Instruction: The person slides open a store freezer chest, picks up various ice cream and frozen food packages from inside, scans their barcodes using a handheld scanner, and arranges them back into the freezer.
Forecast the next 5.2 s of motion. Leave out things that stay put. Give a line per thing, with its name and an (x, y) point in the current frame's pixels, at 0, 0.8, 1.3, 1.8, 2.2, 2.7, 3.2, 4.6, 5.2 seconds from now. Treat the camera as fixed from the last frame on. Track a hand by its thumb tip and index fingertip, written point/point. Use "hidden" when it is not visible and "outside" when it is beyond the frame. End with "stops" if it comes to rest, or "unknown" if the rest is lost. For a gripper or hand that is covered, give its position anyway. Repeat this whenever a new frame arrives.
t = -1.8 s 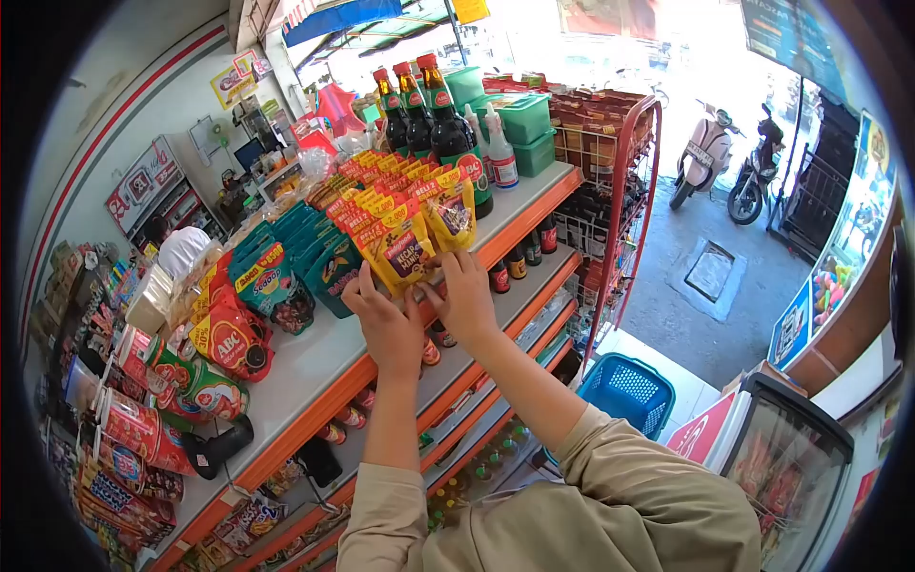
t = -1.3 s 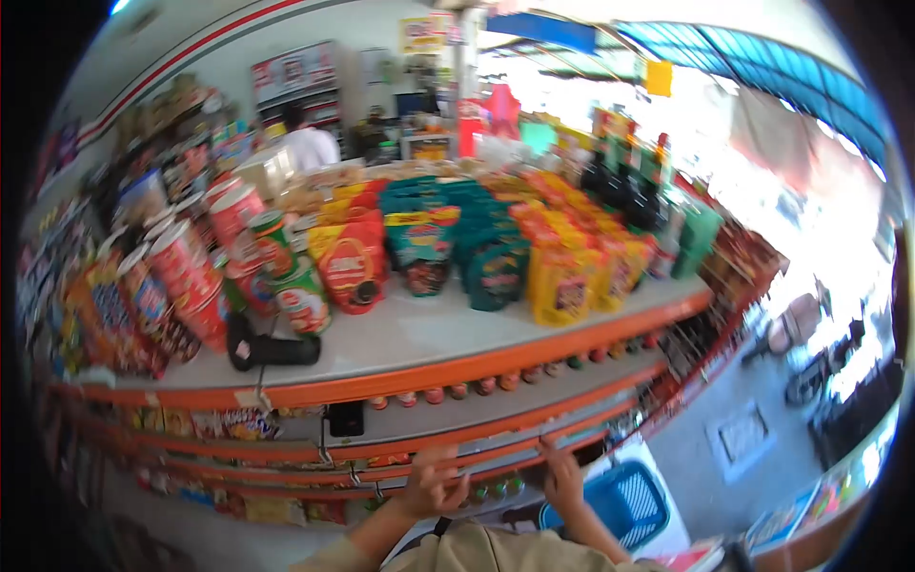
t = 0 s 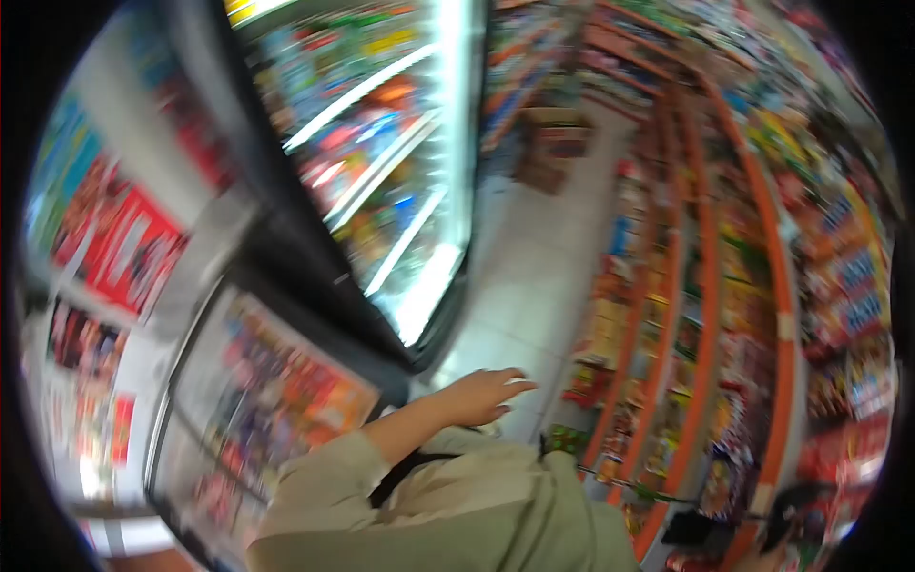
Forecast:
sliding glass freezer lid with price sticker: (286, 408) (286, 408) (286, 408) (286, 408) (286, 408) (271, 399) (272, 404) (231, 507) (220, 502)
left hand: (508, 410)/(537, 384) (319, 489)/(284, 483) unknown
right hand: (775, 523)/(791, 521) (791, 514)/(803, 507) unknown

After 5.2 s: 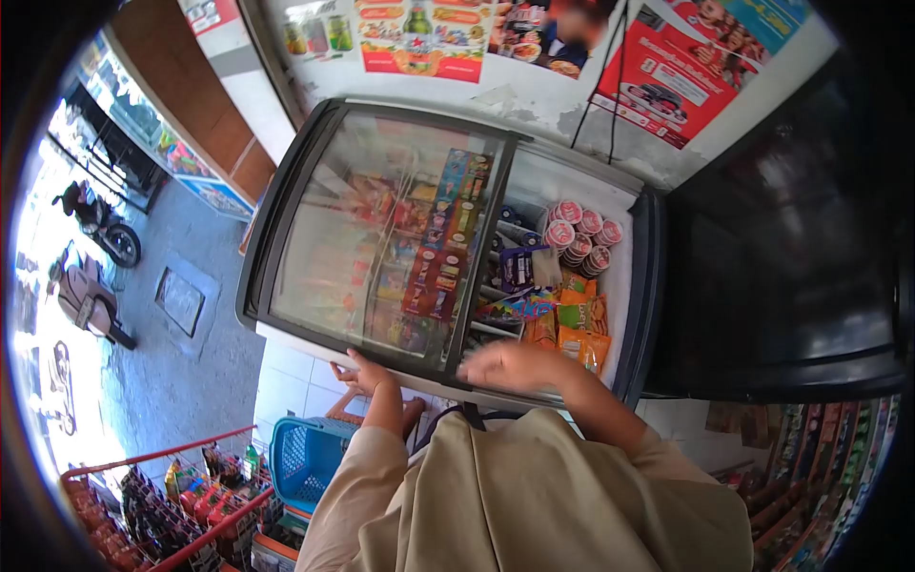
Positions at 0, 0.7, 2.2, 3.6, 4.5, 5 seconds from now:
left hand: (350, 348)/(334, 367) (527, 473)/(534, 453) (601, 493)/(603, 474) (510, 446)/(521, 441) (559, 443)/(545, 423) (552, 434)/(555, 412)
right hand: (475, 380)/(467, 376) (573, 453)/(563, 449) (626, 486)/(612, 480) (582, 419)/(557, 436) (586, 444)/(562, 408) (600, 432)/(596, 429)

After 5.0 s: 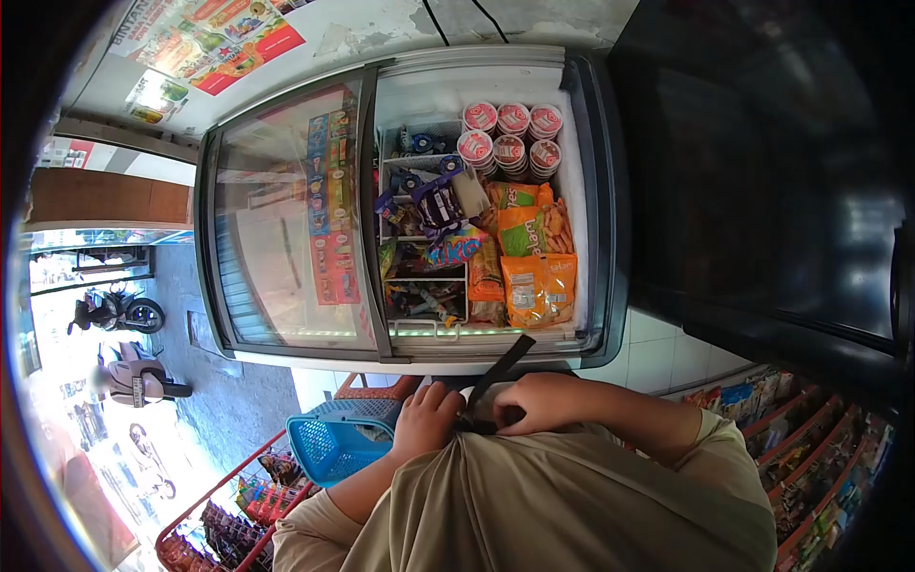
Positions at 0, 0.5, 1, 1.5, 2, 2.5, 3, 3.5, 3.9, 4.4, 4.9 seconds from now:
colorful ice cream bag: (455, 249) (456, 247) (440, 273) (439, 276) (451, 259) (492, 236) (442, 265) (448, 262) (436, 260) (439, 272) (406, 263)
left hand: (460, 425)/(457, 401) (416, 362)/(417, 342) (421, 285)/(427, 289) (418, 262)/(429, 272) (406, 251)/(409, 234) (447, 279)/(429, 223) (425, 279)/(439, 253) (395, 288)/(421, 248) (409, 281)/(431, 258) (428, 289)/(437, 260) (395, 272)/(409, 254)
right hand: (501, 432)/(507, 420) (466, 279)/(486, 240) (458, 279)/(458, 269) (455, 293)/(453, 260) (472, 281)/(472, 277) (540, 218)/(529, 223) (562, 276)/(545, 247) (699, 482)/(705, 447) outside outside outside

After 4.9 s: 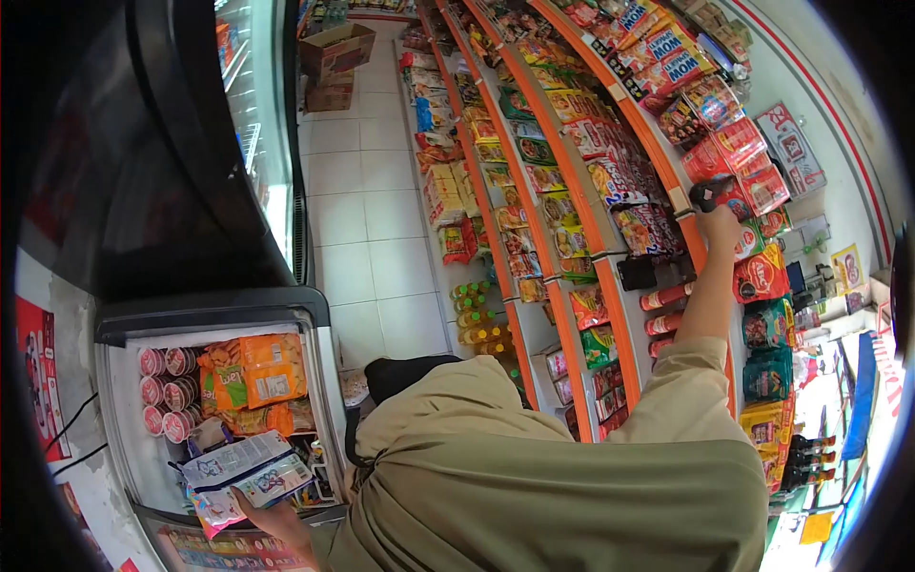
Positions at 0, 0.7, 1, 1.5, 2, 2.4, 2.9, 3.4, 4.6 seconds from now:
colorful ice cream bag: (243, 479) (220, 540) (234, 555) (259, 530) (269, 507) (300, 560) outside outside (198, 342)
black handheld barcode scanner: (709, 197) (276, 489) (265, 497) (246, 411) (259, 375) (241, 414) (244, 546) (243, 554) (254, 543)
left hand: (232, 490)/(230, 477) (221, 568)/(203, 546) outside/(223, 563) (262, 536)/(263, 529) (269, 517)/(279, 507) outside/(306, 565) outside outside (238, 390)/(203, 393)
right hand: (699, 210)/(715, 214) (323, 465)/(285, 451) (302, 480)/(271, 472) (278, 410)/(271, 409) (282, 366)/(264, 359) (268, 414)/(243, 405) (263, 544)/(228, 533) (258, 547)/(221, 537) (197, 338)/(187, 324)

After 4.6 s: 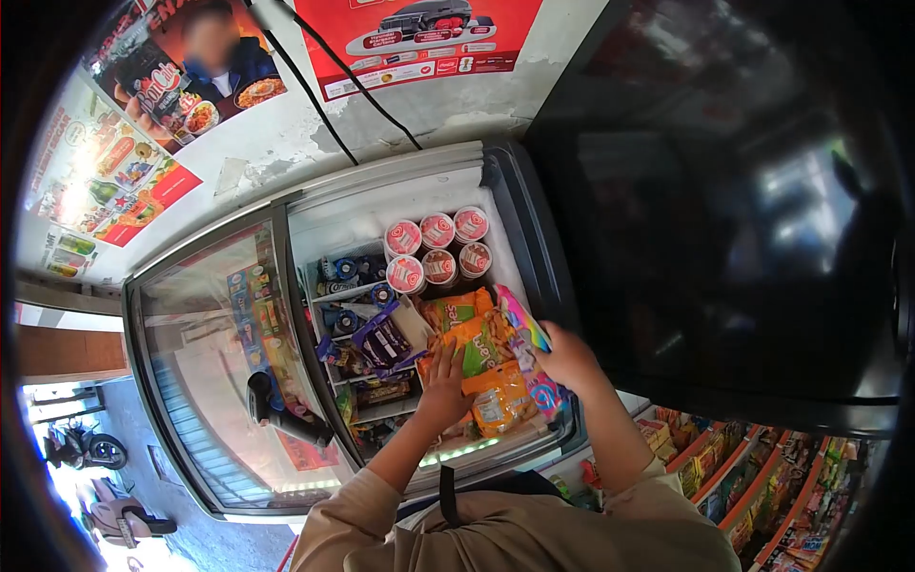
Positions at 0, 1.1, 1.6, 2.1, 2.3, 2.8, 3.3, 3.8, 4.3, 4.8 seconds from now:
colorful ice cream bag: (529, 350) (501, 312) hidden hidden hidden (492, 289) stops
bunch of orange sausage packs: (429, 372) (429, 372) (429, 372) (429, 372) (429, 372) (429, 372) (442, 388) (441, 412) (373, 498) (332, 542)
left hand: (476, 396)/(459, 346) (491, 330)/(483, 308) (496, 338)/(488, 315) (502, 334)/(493, 308) (502, 338)/(495, 309) (443, 415)/(437, 394) (417, 409)/(429, 400) (433, 429)/(429, 412) (384, 548)/(344, 510) outside
right hand: (534, 351)/(542, 322) (506, 287)/(507, 288) (482, 291)/(483, 291) (481, 291)/(486, 282) (489, 308)/(491, 293) (460, 324)/(459, 308) (439, 403)/(450, 363) (446, 425)/(446, 394) (296, 437)/(290, 418) (287, 440)/(276, 405)

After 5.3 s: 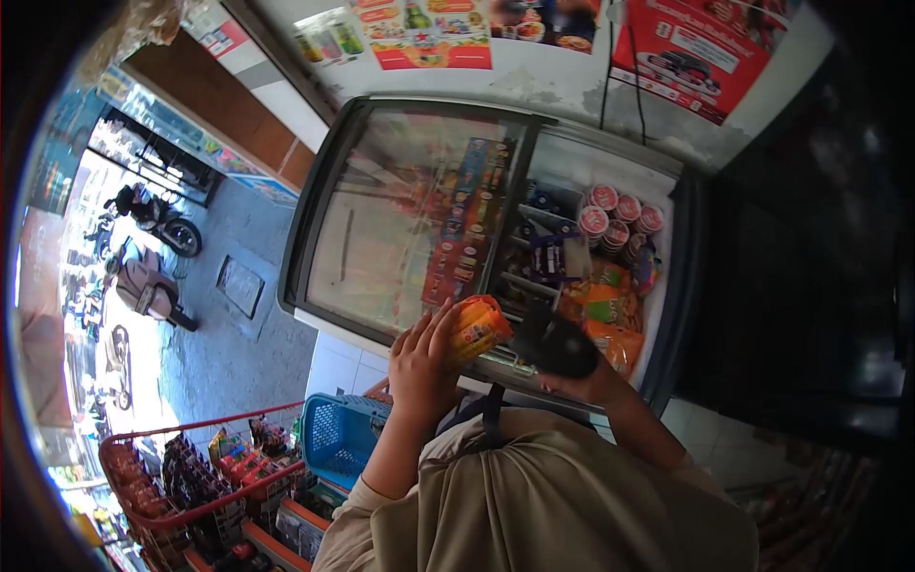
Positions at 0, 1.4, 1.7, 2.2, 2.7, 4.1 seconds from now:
black handheld barcode scanner: (553, 343) (566, 329) (607, 308) (597, 358) (585, 340) (561, 330)
bunch of orange sausage packs: (475, 327) (515, 345) (523, 349) (546, 340) (539, 341) (524, 337)
left hand: (454, 357)/(455, 309) (518, 381)/(502, 323) (513, 364)/(513, 333) (521, 323)/(546, 320) (528, 331)/(535, 323) (533, 357)/(517, 303)
right hand: (548, 383)/(545, 347) (579, 363)/(575, 336) (603, 347)/(593, 339) (576, 385)/(582, 347) (578, 382)/(577, 351) (582, 364)/(580, 326)

